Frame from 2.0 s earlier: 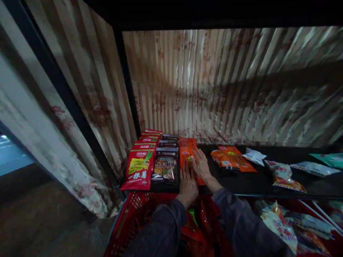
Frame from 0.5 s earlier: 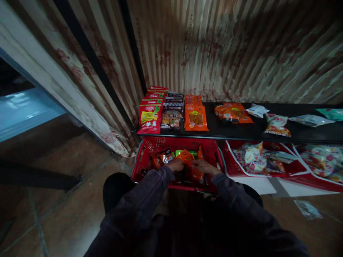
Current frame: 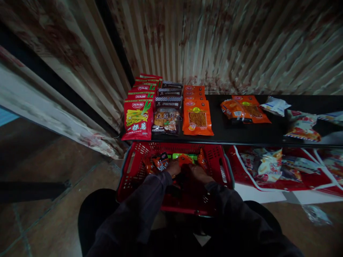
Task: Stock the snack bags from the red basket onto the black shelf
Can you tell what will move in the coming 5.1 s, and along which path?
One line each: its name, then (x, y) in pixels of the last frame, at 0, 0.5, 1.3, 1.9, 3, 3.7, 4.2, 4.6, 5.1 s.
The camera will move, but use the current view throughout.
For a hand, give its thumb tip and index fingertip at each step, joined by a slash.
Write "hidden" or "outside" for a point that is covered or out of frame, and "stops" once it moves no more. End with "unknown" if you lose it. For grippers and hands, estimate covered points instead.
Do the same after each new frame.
orange spicy-strip snack bag: (185, 162) (185, 163) (179, 158) (181, 172) (191, 157) (186, 146) (192, 140) (188, 133) (188, 133)
left hand: (180, 167)/(181, 161) (180, 162)/(181, 161) (171, 159)/(171, 164) (175, 150)/(173, 151) (184, 149)/(184, 150) (177, 142)/(177, 143) (186, 154)/(185, 150) (182, 148)/(182, 144) (183, 153)/(184, 145)

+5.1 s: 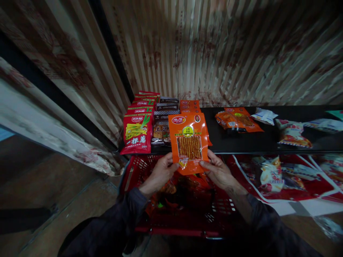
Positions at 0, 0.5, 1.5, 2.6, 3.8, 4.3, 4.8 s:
orange spicy-strip snack bag: (189, 144) (189, 143) (195, 139) (177, 155) (192, 173) (187, 170) (185, 164)
left hand: (185, 165)/(186, 156) (182, 163)/(182, 158) (173, 159)/(174, 146) (170, 154)/(178, 149) (179, 160)/(183, 160) (174, 154)/(180, 155) (173, 153)/(177, 151)
right hand: (200, 162)/(198, 149) (199, 162)/(198, 150) (205, 158)/(206, 150) (184, 194)/(178, 179) (206, 156)/(202, 155) (202, 159)/(199, 158) (199, 161)/(196, 159)

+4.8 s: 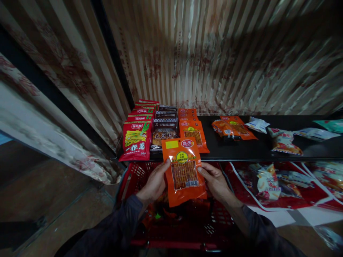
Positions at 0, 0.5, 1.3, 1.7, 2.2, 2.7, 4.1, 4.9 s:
orange spicy-strip snack bag: (184, 171) (189, 166) (179, 158) (180, 155) (180, 153) (179, 153) (191, 152) (190, 152)
left hand: (172, 160)/(176, 158) (185, 176)/(187, 167) (175, 164)/(175, 154) (180, 175)/(179, 153) (181, 176)/(180, 154) (182, 176)/(180, 156) (189, 185)/(192, 169) (181, 174)/(180, 173)
right hand: (198, 169)/(195, 166) (203, 163)/(200, 161) (196, 173)/(191, 160) (197, 171)/(192, 158) (197, 169)/(194, 157) (198, 169)/(197, 161) (198, 174)/(192, 164) (198, 171)/(192, 167)

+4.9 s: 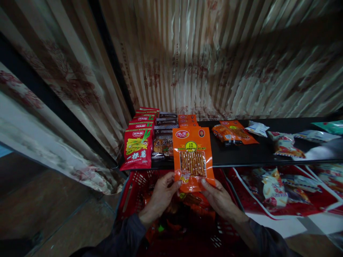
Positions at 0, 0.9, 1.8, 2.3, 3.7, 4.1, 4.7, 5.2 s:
orange spicy-strip snack bag: (193, 159) (191, 163) (185, 162) (186, 161) (184, 162) (185, 163) (188, 163) (193, 162)
left hand: (185, 182)/(183, 181) (181, 182)/(180, 185) (177, 180)/(177, 181) (177, 179)/(178, 179) (177, 179)/(177, 182) (179, 181)/(178, 184) (180, 178)/(180, 182) (191, 178)/(188, 182)
right hand: (201, 179)/(196, 175) (199, 180)/(192, 182) (196, 180)/(191, 182) (197, 178)/(193, 184) (199, 179)/(192, 176) (199, 178)/(192, 179) (203, 177)/(195, 175) (209, 176)/(200, 175)

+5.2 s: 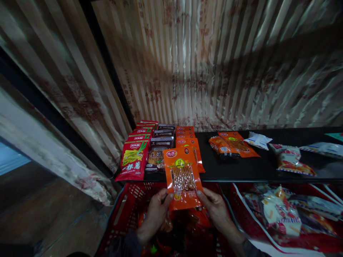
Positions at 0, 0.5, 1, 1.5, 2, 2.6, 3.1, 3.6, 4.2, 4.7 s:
orange spicy-strip snack bag: (183, 176) (190, 167) (191, 159) (189, 153) (189, 155) stops
left hand: (177, 193)/(177, 198) (183, 185)/(183, 184) (180, 171)/(182, 169) (179, 158)/(181, 155) (179, 163)/(183, 161) (180, 166)/(183, 163) (179, 165)/(179, 163) (181, 162)/(182, 164) (194, 157)/(189, 149) (194, 159)/(188, 149)
right hand: (197, 193)/(191, 190) (203, 183)/(199, 180) (203, 171)/(200, 170) (197, 155)/(196, 156) (196, 159)/(196, 159) (201, 164)/(200, 162) (201, 164)/(201, 159) (201, 164)/(201, 159) (201, 164)/(199, 158) (200, 157)/(200, 152)

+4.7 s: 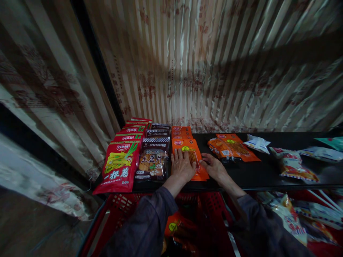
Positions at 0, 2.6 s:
orange spicy-strip snack bag: (189, 158) (189, 165)
left hand: (194, 162)/(185, 151) (195, 155)/(188, 149)

